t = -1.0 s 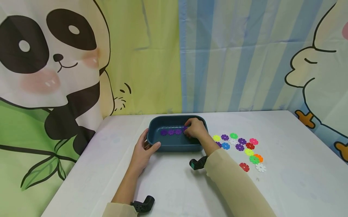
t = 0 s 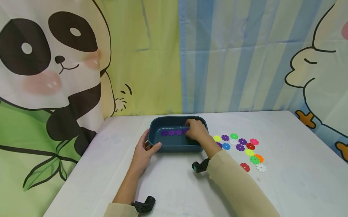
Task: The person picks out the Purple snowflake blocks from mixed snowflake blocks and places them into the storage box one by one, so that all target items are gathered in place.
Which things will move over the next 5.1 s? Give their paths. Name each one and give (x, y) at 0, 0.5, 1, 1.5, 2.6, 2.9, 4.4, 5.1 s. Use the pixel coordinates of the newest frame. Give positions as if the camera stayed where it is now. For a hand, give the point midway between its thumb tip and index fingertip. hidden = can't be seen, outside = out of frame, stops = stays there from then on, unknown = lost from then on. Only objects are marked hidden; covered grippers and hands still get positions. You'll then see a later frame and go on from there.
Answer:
right hand: (184, 129) (184, 127) (186, 127) (189, 128) (202, 131) (206, 132) (219, 134) (217, 144)

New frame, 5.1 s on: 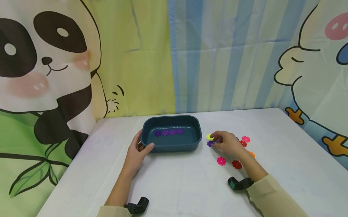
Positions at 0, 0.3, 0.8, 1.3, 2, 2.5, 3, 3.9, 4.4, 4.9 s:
purple snowflake block: (210, 143) (210, 144) (210, 144) (211, 144) (209, 145) (208, 145) (210, 137) (211, 130) (209, 129) (205, 127)
right hand: (210, 142) (209, 144) (209, 143) (210, 145) (208, 145) (208, 144) (210, 136) (212, 129) (209, 127) (205, 126)

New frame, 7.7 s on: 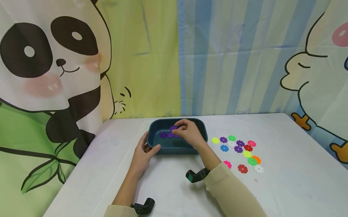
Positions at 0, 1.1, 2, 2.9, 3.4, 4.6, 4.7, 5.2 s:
purple snowflake block: (174, 129) (163, 140) stops
right hand: (171, 129) (162, 141) (162, 141) (169, 136) (176, 135) (197, 135) (199, 136) (212, 138)

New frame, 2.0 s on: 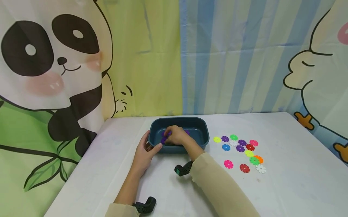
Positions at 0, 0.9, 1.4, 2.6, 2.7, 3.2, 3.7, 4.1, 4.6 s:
right hand: (163, 140) (170, 135) (177, 134) (198, 134) (201, 135) (214, 138) (227, 139) (233, 141) (241, 145)

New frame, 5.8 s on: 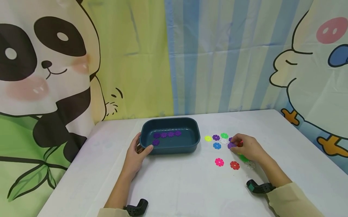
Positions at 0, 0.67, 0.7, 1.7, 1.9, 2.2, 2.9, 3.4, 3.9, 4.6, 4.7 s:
purple snowflake block: (232, 146) (232, 145) (232, 145) (228, 138) (227, 137) (225, 134) (214, 130) (206, 127) (199, 126) (187, 125) (186, 125)
right hand: (230, 147) (229, 147) (229, 147) (228, 137) (227, 136) (225, 134) (214, 129) (206, 127) (199, 125) (187, 124) (185, 124)

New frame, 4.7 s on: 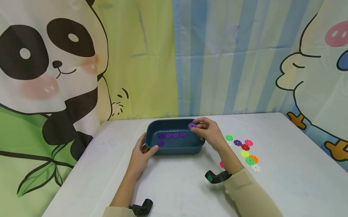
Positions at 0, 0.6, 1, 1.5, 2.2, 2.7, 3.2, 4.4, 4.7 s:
purple snowflake block: (192, 126) (180, 126) (174, 127) (169, 132) (169, 141) stops
right hand: (191, 125) (179, 126) (173, 127) (167, 132) (167, 141) (165, 141) (166, 142) (176, 132) (179, 132)

